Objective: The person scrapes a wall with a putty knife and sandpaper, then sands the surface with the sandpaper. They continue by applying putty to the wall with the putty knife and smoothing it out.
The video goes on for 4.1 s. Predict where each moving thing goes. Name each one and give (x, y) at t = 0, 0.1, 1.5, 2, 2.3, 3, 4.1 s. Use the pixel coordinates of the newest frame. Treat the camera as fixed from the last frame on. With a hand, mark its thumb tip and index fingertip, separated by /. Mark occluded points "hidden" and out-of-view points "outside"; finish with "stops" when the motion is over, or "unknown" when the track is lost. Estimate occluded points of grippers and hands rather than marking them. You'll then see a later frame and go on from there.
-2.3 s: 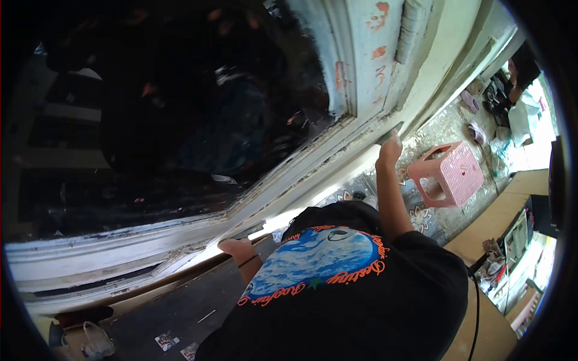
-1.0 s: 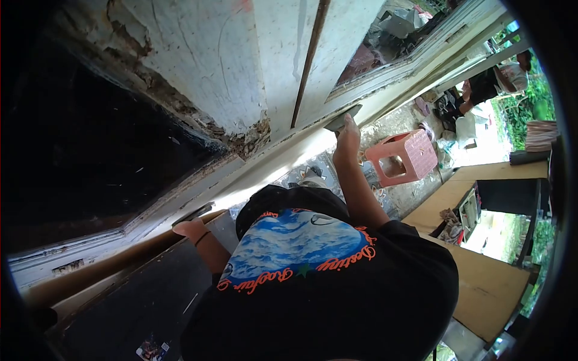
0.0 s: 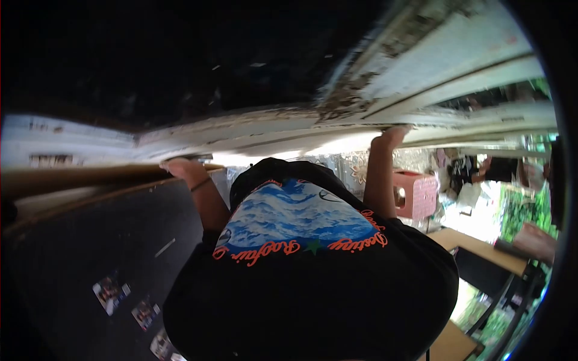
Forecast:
long gray sandpaper strip: (188, 159) (181, 161) (123, 174) (112, 177) (95, 177) stops
left hand: (178, 172)/(174, 157) (186, 163)/(171, 160) (119, 174)/(121, 170) (107, 177)/(109, 168) (99, 175)/(101, 161) (92, 177)/(86, 172) (96, 175)/(97, 171)
right hand: (412, 123)/(405, 115) (405, 116)/(404, 113) (384, 107)/(397, 110) (385, 107)/(400, 112) (387, 107)/(404, 113) (391, 110)/(410, 119) (408, 116)/(413, 120)

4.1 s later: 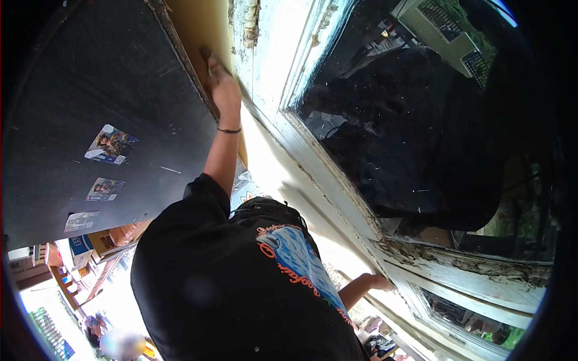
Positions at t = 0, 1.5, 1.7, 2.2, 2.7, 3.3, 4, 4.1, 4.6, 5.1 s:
long gray sandpaper strip: (211, 63) (214, 65) (216, 75) (226, 89) (229, 98) (228, 98) (285, 167) (277, 157) (291, 180) (303, 194)
left hand: (218, 66)/(217, 63) (223, 72)/(217, 61) (226, 76)/(222, 67) (234, 93)/(231, 86) (232, 99)/(229, 96) (234, 98)/(232, 95) (294, 168)/(282, 149) (285, 159)/(275, 145) (305, 186)/(294, 168) (317, 200)/(307, 183)
right hand: (402, 281)/(399, 286) (400, 276)/(400, 282) (398, 274)/(399, 281) (400, 277)/(402, 284) (401, 275)/(404, 282) (401, 284)/(401, 284) (396, 291)/(392, 284) stops

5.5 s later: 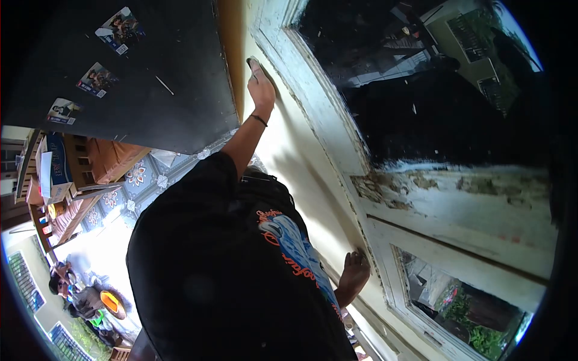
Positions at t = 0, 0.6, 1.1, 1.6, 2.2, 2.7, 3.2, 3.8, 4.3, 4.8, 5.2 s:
long gray sandpaper strip: (254, 69) (242, 59) (246, 62) (254, 75) (251, 72) (239, 56) (248, 68) (272, 100) (298, 141) (315, 172) (309, 162)
left hand: (258, 61)/(261, 66) (250, 57)/(247, 59) (257, 61)/(251, 63) (259, 67)/(259, 75) (254, 64)/(252, 66) (246, 51)/(245, 57) (253, 62)/(255, 69) (284, 101)/(275, 93) (309, 146)/(298, 130) (325, 179)/(314, 158) (322, 170)/(309, 150)
right hand: (370, 263)/(365, 255) (367, 255)/(364, 253) (365, 253)/(364, 253) (367, 254)/(364, 251) (366, 254)/(364, 251) (365, 252)/(365, 251) (364, 253)/(363, 250) (369, 264)/(366, 253) (378, 280)/(371, 266) stops

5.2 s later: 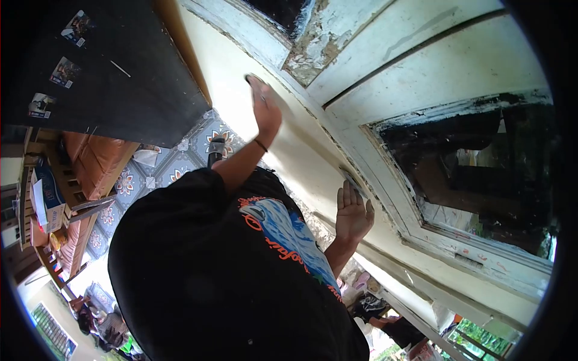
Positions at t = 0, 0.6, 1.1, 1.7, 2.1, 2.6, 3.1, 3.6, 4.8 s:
short folded gray sandpaper: (351, 182) (352, 182) (350, 180) (348, 179) (348, 181) (346, 176) (352, 183) (347, 189) (353, 211)
long gray sandpaper strip: (254, 85) (248, 81) (224, 63) (192, 35) (202, 46) (218, 81) (221, 70) (226, 65) (251, 73)
left hand: (266, 86)/(253, 77) (258, 81)/(246, 73) (229, 60)/(225, 59) (196, 28)/(194, 32) (188, 26)/(194, 36) (208, 60)/(219, 64) (211, 50)/(224, 55) (216, 49)/(222, 45) (263, 70)/(259, 75)
right hand: (372, 201)/(359, 184) (373, 195)/(358, 180) (370, 190)/(357, 179) (360, 184)/(354, 178) (357, 184)/(357, 179) (356, 180)/(357, 184) (345, 180)/(356, 188) (346, 192)/(348, 187) (359, 214)/(356, 203)

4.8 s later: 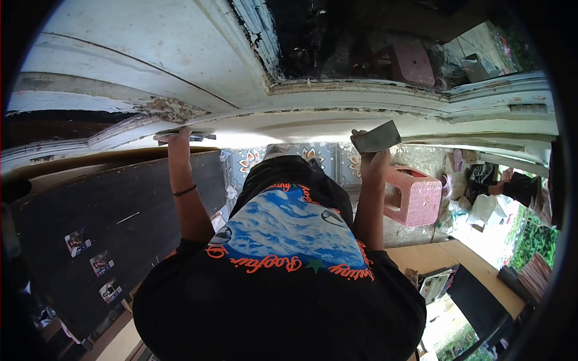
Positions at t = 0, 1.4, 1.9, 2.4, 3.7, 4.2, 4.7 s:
short folded gray sandpaper: (377, 138) (385, 131) (375, 129) (374, 126) (296, 122) (251, 124) (260, 125)
long gray sandpaper strip: (185, 136) (186, 136) (185, 136) (185, 136) (130, 152) (129, 156) (127, 156)
left hand: (188, 126)/(192, 129) (186, 125)/(192, 130) (187, 126)/(191, 129) (187, 128)/(190, 128) (129, 146)/(116, 144) (134, 152)/(114, 147) (133, 153)/(112, 148)
right hand: (384, 137)/(374, 127) (376, 130)/(384, 121) (371, 129)/(373, 121) (367, 129)/(364, 124) (282, 127)/(301, 122) (242, 132)/(270, 126) (243, 130)/(273, 126)

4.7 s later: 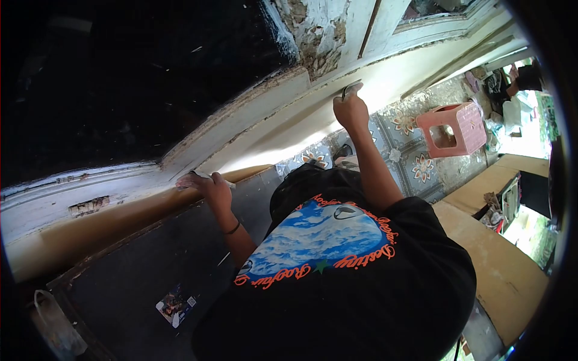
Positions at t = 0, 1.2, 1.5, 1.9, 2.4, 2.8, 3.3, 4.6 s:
short folded gray sandpaper: (350, 89) (336, 97) (340, 95) (336, 94) (333, 96) (328, 97) (335, 94) (298, 118)
right hand: (339, 99)/(360, 88) (333, 104)/(335, 110) (334, 104)/(335, 108) (331, 100)/(332, 107) (326, 110)/(328, 116) (323, 112)/(326, 115) (334, 108)/(334, 114) (297, 123)/(293, 125)

